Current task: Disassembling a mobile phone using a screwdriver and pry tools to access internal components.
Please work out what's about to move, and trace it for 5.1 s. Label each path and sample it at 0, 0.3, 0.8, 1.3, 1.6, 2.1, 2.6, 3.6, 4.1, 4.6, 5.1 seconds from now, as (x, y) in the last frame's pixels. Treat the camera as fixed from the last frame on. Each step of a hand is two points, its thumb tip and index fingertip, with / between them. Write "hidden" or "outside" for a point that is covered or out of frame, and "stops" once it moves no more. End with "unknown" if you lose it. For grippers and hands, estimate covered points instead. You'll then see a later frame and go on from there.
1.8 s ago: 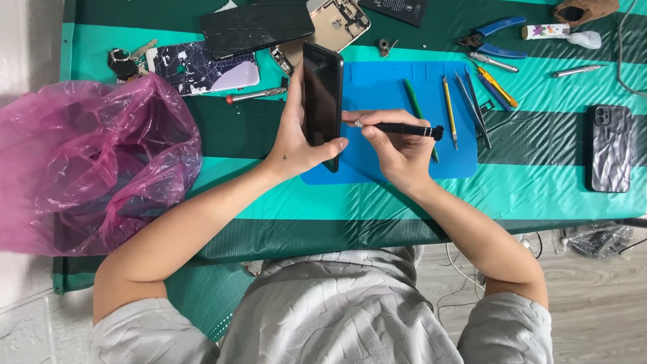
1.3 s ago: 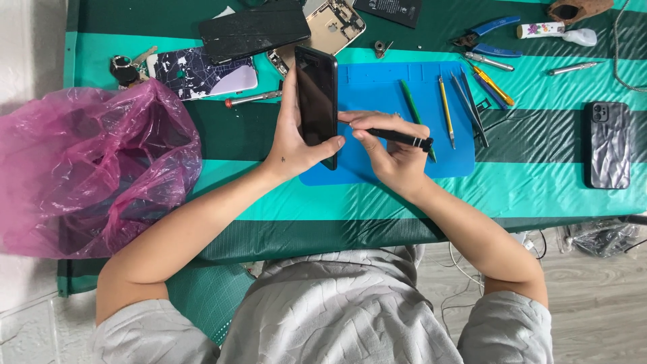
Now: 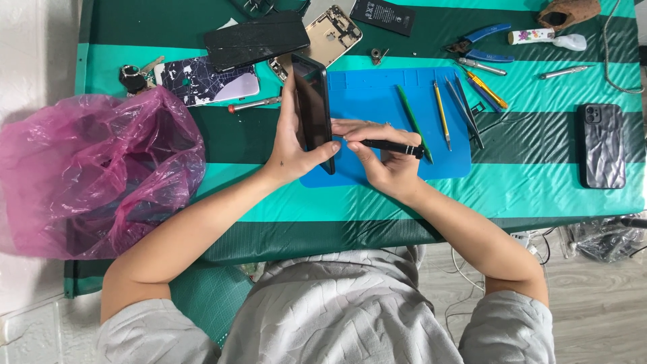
black smartphone: (313, 111) (310, 108) (309, 106) (308, 106) (311, 106) (308, 104) (305, 96) (299, 90) (310, 85) (307, 89) (308, 91)
black precision screwdriver: (384, 146) (381, 147) (379, 147) (379, 147) (382, 142) (376, 143) (393, 94) (339, 104) (339, 104) (339, 104) hidden
left hand: (337, 139)/(293, 70) (340, 133)/(285, 68) (339, 133)/(286, 65) (341, 137)/(281, 61) (339, 137)/(284, 63) (342, 136)/(279, 57) (334, 119)/(281, 55) (334, 126)/(260, 57) (343, 133)/(274, 50) (337, 135)/(273, 53) (337, 140)/(280, 56)
right hand: (350, 145)/(345, 138) (345, 140)/(345, 136) (346, 139)/(343, 135) (342, 135)/(342, 133) (348, 136)/(346, 132) (343, 136)/(342, 133) (386, 96)/(384, 78) (333, 150)/(329, 132) (342, 133)/(339, 118) (340, 136)/(331, 118) (334, 144)/(328, 111)

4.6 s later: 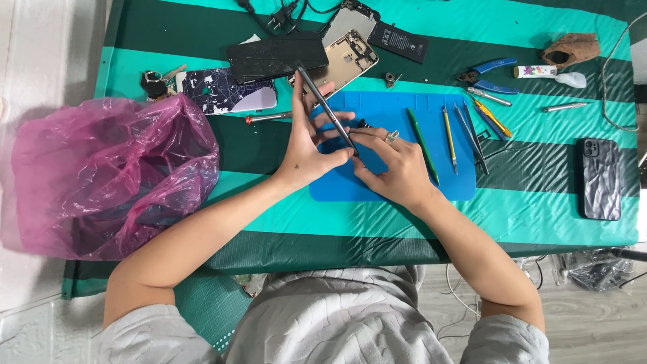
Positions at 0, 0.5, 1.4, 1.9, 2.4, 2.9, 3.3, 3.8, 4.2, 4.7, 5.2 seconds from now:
black smartphone: (328, 108) (328, 110) (332, 112) (330, 111) (343, 114) (372, 139) (375, 143) (386, 140) (398, 127) (391, 128) (370, 140)
left hand: (352, 153)/(297, 73) (352, 158)/(304, 75) (347, 159)/(319, 77) (348, 158)/(317, 78) (353, 165)/(323, 80) (348, 173)/(355, 100) (344, 165)/(357, 110) (355, 172)/(367, 111) (363, 172)/(364, 102) (363, 168)/(363, 105) (369, 168)/(360, 111)
right hand: (356, 155)/(350, 137) (351, 163)/(347, 131) (357, 163)/(350, 119) (350, 168)/(345, 125) (354, 165)/(353, 117) (358, 178)/(374, 107) (363, 180)/(385, 113) (366, 172)/(395, 111) (385, 138)/(405, 92) (378, 149)/(397, 93) (371, 173)/(389, 109)

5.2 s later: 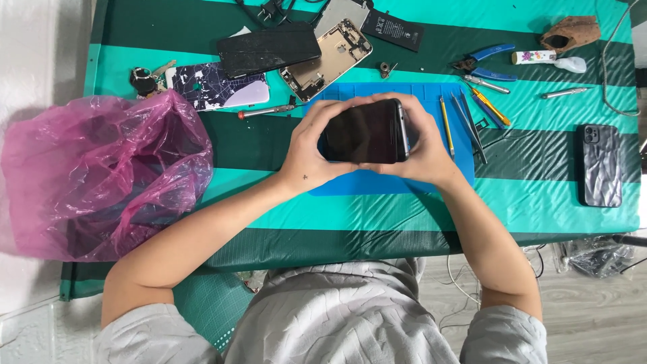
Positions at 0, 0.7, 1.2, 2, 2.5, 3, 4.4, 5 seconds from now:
black smartphone: (364, 132) (353, 109) (371, 153) (376, 154) (378, 158) (383, 165) (386, 199) (380, 199)
thin yellow pry tool: (447, 126) (447, 126) (450, 118) (478, 109) (467, 110) (454, 113) (405, 130) (402, 136)
left hand: (364, 161)/(353, 102) (358, 152)/(336, 95) (363, 166)/(357, 118) (363, 152)/(365, 119) (360, 156)/(368, 125) (364, 155)/(377, 129) (377, 191)/(385, 159) (370, 198)/(395, 173)
right hand: (366, 166)/(382, 99) (459, 81)/(453, 84) (450, 120)/(450, 116) (459, 114)/(484, 100) (457, 108)/(480, 90) (446, 119)/(458, 100) (397, 136)/(407, 120) (391, 143)/(403, 125)

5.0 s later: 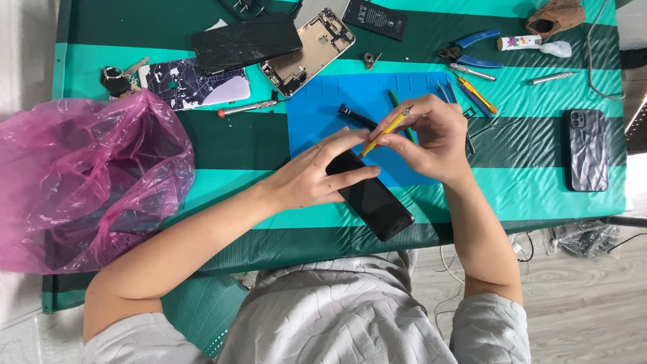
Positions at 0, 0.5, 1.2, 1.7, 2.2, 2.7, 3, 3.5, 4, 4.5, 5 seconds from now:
black smartphone: (368, 195) (368, 198) (368, 199) (371, 193) (371, 197) (369, 185) (352, 141) (337, 110) (309, 95) (306, 96) (317, 105)
thin yellow pry tool: (385, 131) (383, 129) (381, 141) (382, 129) (388, 118) (426, 98) (427, 96) (419, 98) (412, 95) (405, 97) (424, 91)
left hand: (359, 194)/(381, 168) (350, 198)/(380, 176) (352, 200)/(380, 178) (355, 196)/(381, 173) (358, 191)/(374, 167) (363, 192)/(362, 144) (356, 179)/(340, 109) (346, 159)/(326, 94) (320, 118)/(325, 107) (309, 108)/(318, 102) (335, 147)/(323, 120)
right hand: (376, 139)/(387, 120) (374, 138)/(386, 121) (366, 148)/(377, 128) (376, 132)/(386, 116) (384, 117)/(394, 104) (430, 84)/(440, 80) (432, 88)/(440, 71) (422, 90)/(431, 76) (410, 92)/(418, 78) (399, 92)/(407, 82) (421, 93)/(425, 84)

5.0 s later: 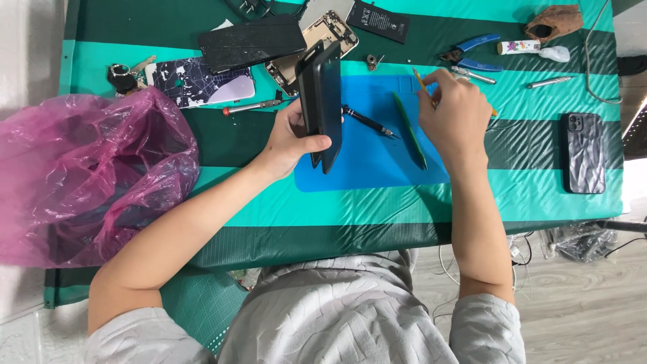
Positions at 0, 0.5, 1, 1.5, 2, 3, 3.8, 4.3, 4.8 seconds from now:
black smartphone: (321, 104) (344, 116) (363, 125) (341, 103) (332, 97) (332, 108) (330, 110) (325, 111) (325, 113)
left hand: (339, 145)/(327, 119) (353, 166)/(338, 99) (350, 166)/(329, 92) (318, 125)/(281, 68) (320, 127)/(315, 111) (324, 124)/(333, 144) (332, 125)/(338, 144) (328, 125)/(334, 144) (333, 131)/(334, 147)
right hand: (422, 95)/(427, 86) (373, 129)/(382, 79) (360, 157)/(371, 86) (374, 127)/(394, 63) (381, 117)/(403, 55) (401, 84)/(401, 69) (398, 86)/(400, 73) (398, 88)/(404, 70) (401, 89)/(406, 69)

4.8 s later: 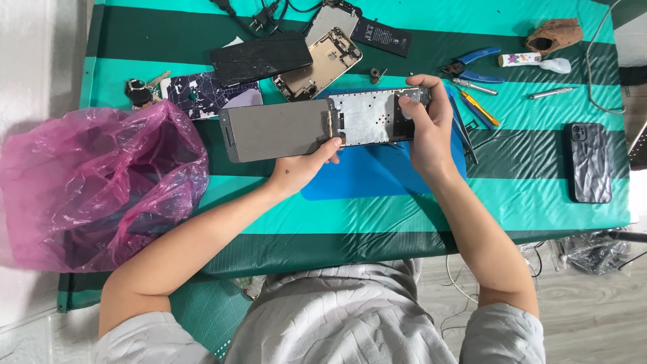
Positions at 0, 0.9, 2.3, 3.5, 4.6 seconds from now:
left hand: (338, 140)/(339, 156) (337, 141)/(339, 149) (337, 144)/(322, 89) (323, 136)/(312, 88) (333, 133)/(315, 92)
right hand: (403, 100)/(408, 82) (403, 103)/(411, 80) (425, 94)/(416, 91) (404, 106)/(412, 92) (398, 99)/(405, 88)

